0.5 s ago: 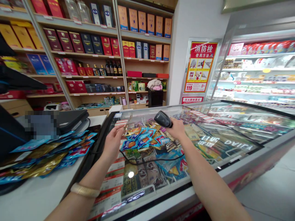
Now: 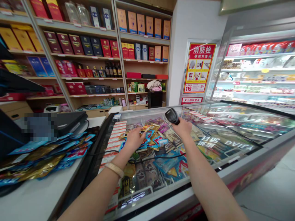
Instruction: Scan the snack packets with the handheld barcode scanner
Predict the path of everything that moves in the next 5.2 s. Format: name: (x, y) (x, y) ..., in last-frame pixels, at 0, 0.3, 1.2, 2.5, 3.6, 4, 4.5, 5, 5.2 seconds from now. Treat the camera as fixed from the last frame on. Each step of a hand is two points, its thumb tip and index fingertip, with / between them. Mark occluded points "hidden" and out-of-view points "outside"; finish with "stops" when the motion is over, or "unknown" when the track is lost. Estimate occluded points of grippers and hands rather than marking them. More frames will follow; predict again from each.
black handheld barcode scanner: (172, 117) (171, 117) (162, 121) (148, 133) (158, 122) (164, 119) (162, 121) (158, 125) (156, 126)
blue snack packet: hidden hidden (41, 142) (120, 134) (122, 133) (137, 134) hidden hidden hidden
gold snack packet: hidden hidden hidden (17, 161) (17, 161) (17, 161) (17, 161) (11, 165) (11, 165)
left hand: (146, 134)/(145, 131) (146, 134)/(144, 130) (51, 140)/(28, 152) (120, 135)/(117, 132) (120, 134)/(121, 130) (138, 140)/(142, 134) (115, 137)/(116, 129) (47, 156)/(30, 157) (26, 166)/(9, 167)
right hand: (172, 123)/(175, 122) (171, 123)/(174, 122) (163, 128)/(165, 125) (152, 140)/(151, 136) (159, 130)/(159, 128) (164, 126)/(166, 124) (162, 128)/(164, 126) (158, 131)/(159, 127) (158, 133)/(158, 130)

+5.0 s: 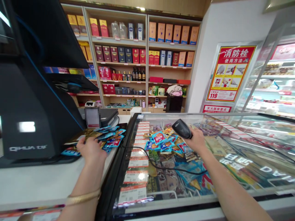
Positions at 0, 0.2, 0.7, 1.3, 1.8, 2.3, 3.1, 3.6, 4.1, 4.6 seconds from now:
black handheld barcode scanner: (182, 129) (180, 130) (179, 130) (180, 129) (167, 141) (166, 141) (188, 124) (184, 127) (181, 129) (179, 130)
gold snack packet: (78, 140) (77, 140) (82, 133) (147, 124) (141, 128) (143, 128) (157, 135) (153, 137) stops
gold snack packet: hidden hidden hidden (91, 135) (91, 135) (91, 135) (91, 135) (91, 135) (90, 136) (105, 118)
left hand: (97, 138)/(87, 137) (85, 143)/(76, 141) (82, 138)/(82, 134) (141, 131)/(140, 126) (141, 136)/(137, 125) (144, 138)/(139, 125) (155, 148)/(160, 142) (135, 134)/(130, 126) (105, 136)/(98, 137) (117, 127)/(107, 126)
right hand: (182, 136)/(183, 131) (182, 138)/(182, 134) (182, 137)/(181, 135) (181, 137)/(181, 134) (170, 149)/(170, 145) (169, 149)/(169, 146) (186, 131)/(188, 130) (183, 134)/(184, 131) (181, 135)/(182, 133) (180, 137)/(180, 135)

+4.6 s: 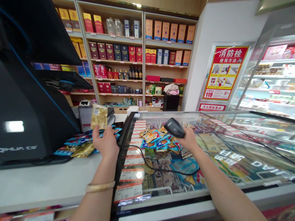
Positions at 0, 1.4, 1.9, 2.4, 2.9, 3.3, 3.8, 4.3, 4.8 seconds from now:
black handheld barcode scanner: (175, 128) (167, 132) (183, 121) (180, 124) (178, 126) (176, 126) (173, 128) (163, 140) (161, 142)
gold snack packet: (100, 117) (150, 128) (156, 132) (152, 134) stops
blue snack packet: hidden hidden hidden hidden hidden (106, 135) (128, 130) (129, 140) (130, 141)
left hand: (112, 126)/(102, 125) (145, 134)/(140, 134) (149, 136)/(154, 133) (147, 136)/(147, 127) (118, 137)/(114, 135) (118, 138)/(111, 132) (124, 127)/(121, 127) (130, 130)/(130, 127) (131, 130)/(130, 127)
right hand: (175, 135)/(176, 133) (168, 141)/(166, 136) (181, 129)/(182, 128) (179, 131)/(180, 129) (177, 133)/(178, 133) (176, 134)/(176, 132) (173, 136)/(171, 132) (164, 149)/(161, 145) (164, 150)/(162, 147)

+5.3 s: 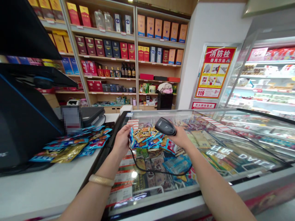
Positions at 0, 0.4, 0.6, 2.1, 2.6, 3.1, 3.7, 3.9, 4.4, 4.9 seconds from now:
black handheld barcode scanner: (165, 127) (172, 123) (171, 124) (164, 127) (164, 128) (155, 137) (155, 136) (155, 136) (174, 121) (172, 123)
blue snack packet: (132, 137) (151, 130) (150, 132) hidden hidden hidden hidden hidden hidden hidden
gold snack packet: (69, 153) (69, 153) (69, 153) hidden (83, 132) (131, 132) (132, 133) (133, 134) (150, 128) (152, 129)
left hand: (133, 129)/(133, 127) (148, 123)/(151, 122) (146, 122)/(147, 118) unknown
right hand: (167, 135)/(166, 132) (173, 131)/(174, 128) (172, 131)/(173, 129) (167, 134)/(167, 131) (166, 135)/(165, 131) (160, 144)/(160, 141) (160, 144)/(158, 141) (159, 144)/(158, 140) (174, 129)/(176, 126) (172, 131)/(174, 127)

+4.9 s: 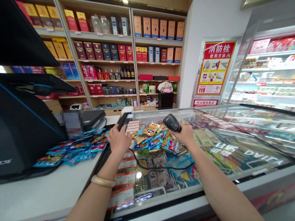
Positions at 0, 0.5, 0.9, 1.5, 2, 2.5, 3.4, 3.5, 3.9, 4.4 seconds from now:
black handheld barcode scanner: (172, 123) (169, 125) (167, 126) (157, 134) (157, 133) (174, 120) (168, 125) (168, 126) (167, 126) (159, 133)
gold snack packet: hidden hidden (114, 124) (131, 129) (134, 131) (145, 131) (137, 129) (137, 129) (137, 129) hidden
blue snack packet: hidden hidden hidden hidden hidden hidden hidden hidden (115, 126) (124, 130)
left hand: (127, 133)/(126, 127) (110, 142)/(107, 136) (112, 129)/(106, 122) (132, 135)/(127, 133) (135, 136)/(130, 134) (140, 135)/(145, 132) (112, 144)/(110, 141) unknown
right hand: (173, 130)/(175, 126) (171, 132)/(172, 129) (169, 133)/(169, 131) (159, 143)/(159, 141) (158, 141)/(158, 140) (173, 128)/(174, 126) (169, 132)/(169, 129) (169, 132)/(169, 130) (168, 133)/(168, 131) (160, 142)/(160, 140)

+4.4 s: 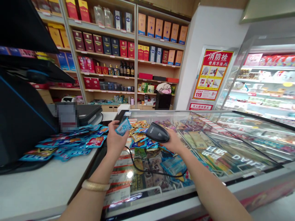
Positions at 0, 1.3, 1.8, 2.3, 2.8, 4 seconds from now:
black handheld barcode scanner: (158, 133) (173, 121) (173, 122) (171, 123) (169, 124) (151, 141)
blue snack packet: (123, 127) (141, 129) (144, 131) (142, 131) (142, 131) hidden
blue snack packet: (95, 142) (95, 142) (95, 142) (96, 138) (98, 135) (128, 136)
left hand: (127, 130)/(119, 122) (132, 133)/(136, 128) (144, 137)/(143, 125) (108, 138)/(103, 132) (115, 135)/(108, 129) (123, 129)/(126, 132)
right hand: (158, 142)/(159, 140) (171, 129)/(172, 128) (172, 129)/(174, 128) (171, 131)/(172, 128) (170, 132)/(170, 128) (157, 148)/(154, 142)

